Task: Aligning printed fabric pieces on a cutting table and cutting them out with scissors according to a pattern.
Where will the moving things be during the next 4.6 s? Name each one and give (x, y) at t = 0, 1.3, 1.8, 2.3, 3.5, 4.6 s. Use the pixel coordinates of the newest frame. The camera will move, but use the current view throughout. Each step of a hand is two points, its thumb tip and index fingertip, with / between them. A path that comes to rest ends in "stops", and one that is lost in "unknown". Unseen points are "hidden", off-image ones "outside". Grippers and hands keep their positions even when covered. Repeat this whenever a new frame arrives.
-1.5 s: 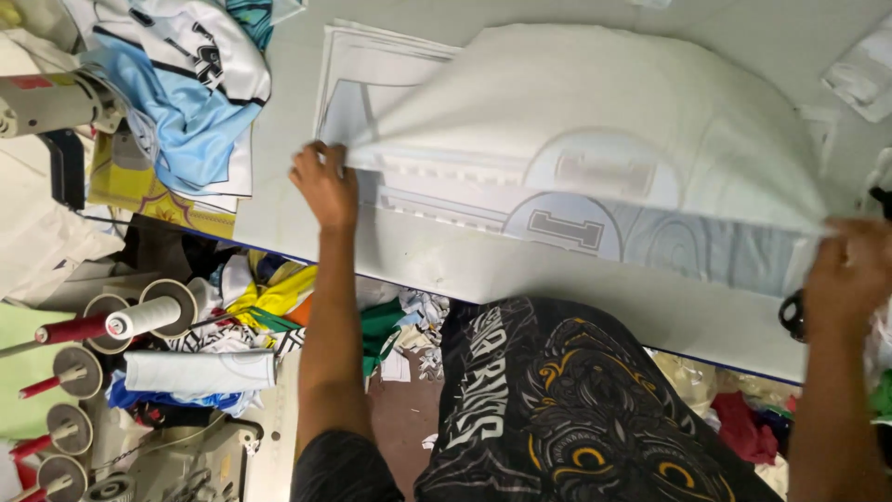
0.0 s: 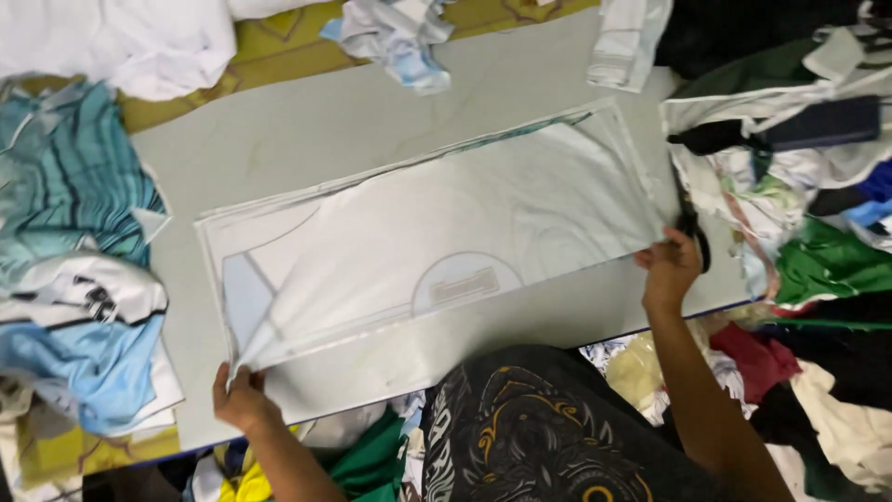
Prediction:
white and pale blue printed fabric panel: (460, 237) (461, 267) (461, 255) (464, 259) stops
left hand: (248, 369)/(226, 364) (333, 271)/(335, 260) (356, 229)/(340, 210) (341, 234)/(338, 218) (320, 241)/(321, 236) (317, 246)/(313, 233)
right hand: (658, 247)/(664, 232) (572, 202)/(559, 194) (571, 149)/(566, 140) (608, 151)/(599, 139) (610, 147)/(612, 143) (619, 148)/(617, 134)

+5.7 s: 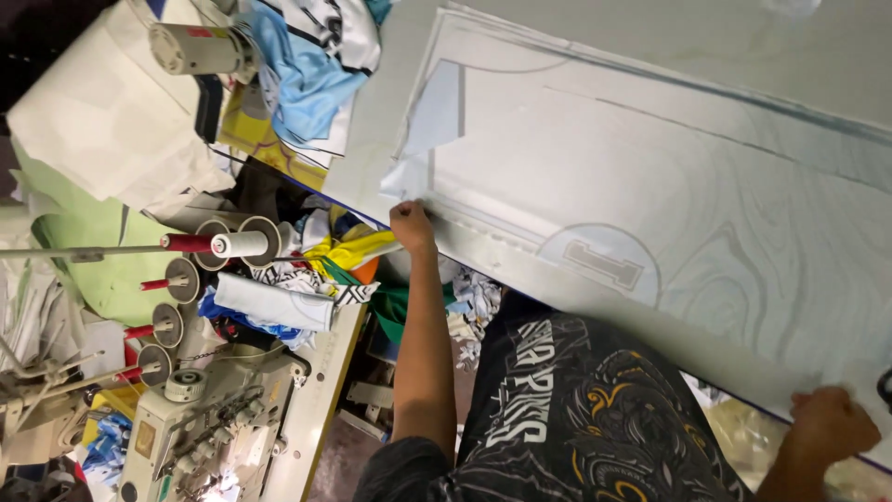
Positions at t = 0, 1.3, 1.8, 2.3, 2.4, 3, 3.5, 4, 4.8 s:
white and pale blue printed fabric panel: (641, 216) (651, 221) (692, 106) (675, 148) (671, 158) (673, 180) (669, 181) (670, 184) (674, 187)
left hand: (414, 204)/(413, 204) (388, 191)/(379, 208) (394, 26)/(385, 35) (407, 114)/(397, 130) (420, 133)/(409, 148) (421, 155)/(408, 172) (421, 157)/(411, 174) (414, 159)/(406, 172) (424, 164)/(413, 177)
right hand: (835, 402)/(806, 397) (845, 386)/(891, 392) unknown

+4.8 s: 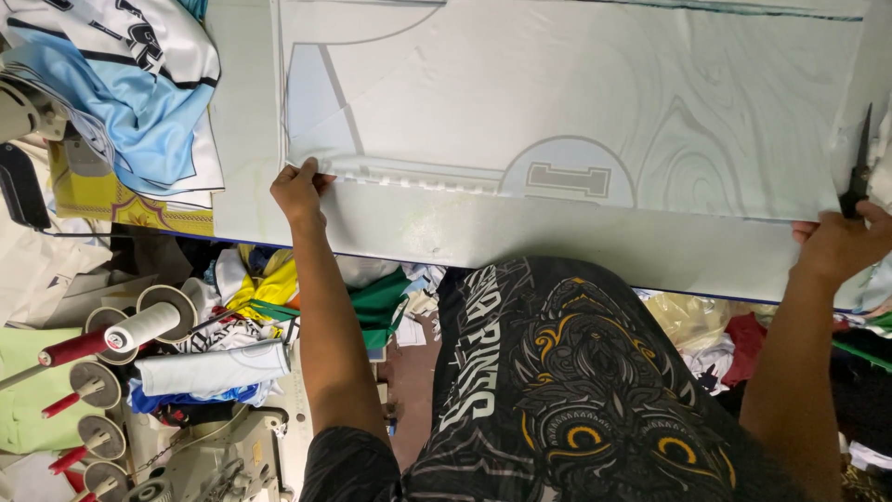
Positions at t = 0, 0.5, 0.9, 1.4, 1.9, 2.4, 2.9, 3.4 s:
white and pale blue printed fabric panel: (578, 105) (581, 105) (577, 107) (552, 108) (539, 105) (530, 111) (532, 112) (557, 106)
black-handled scissors: (859, 179) (859, 179) (859, 179) (859, 179) outside (877, 180) outside (891, 212)
left hand: (313, 160)/(307, 180) (313, 169)/(301, 189) (311, 170)/(301, 190) (312, 170)/(303, 190) (307, 169)/(297, 189) (304, 172)/(295, 194) (299, 177)/(294, 195) (299, 179)/(302, 189)
right hand: (835, 217)/(862, 200) (827, 216)/(849, 192) (825, 213)/(849, 193) (834, 220)/(846, 201) (835, 224)/(844, 201) (819, 215)/(830, 201) (849, 189)/(867, 164) (732, 162)/(771, 139)

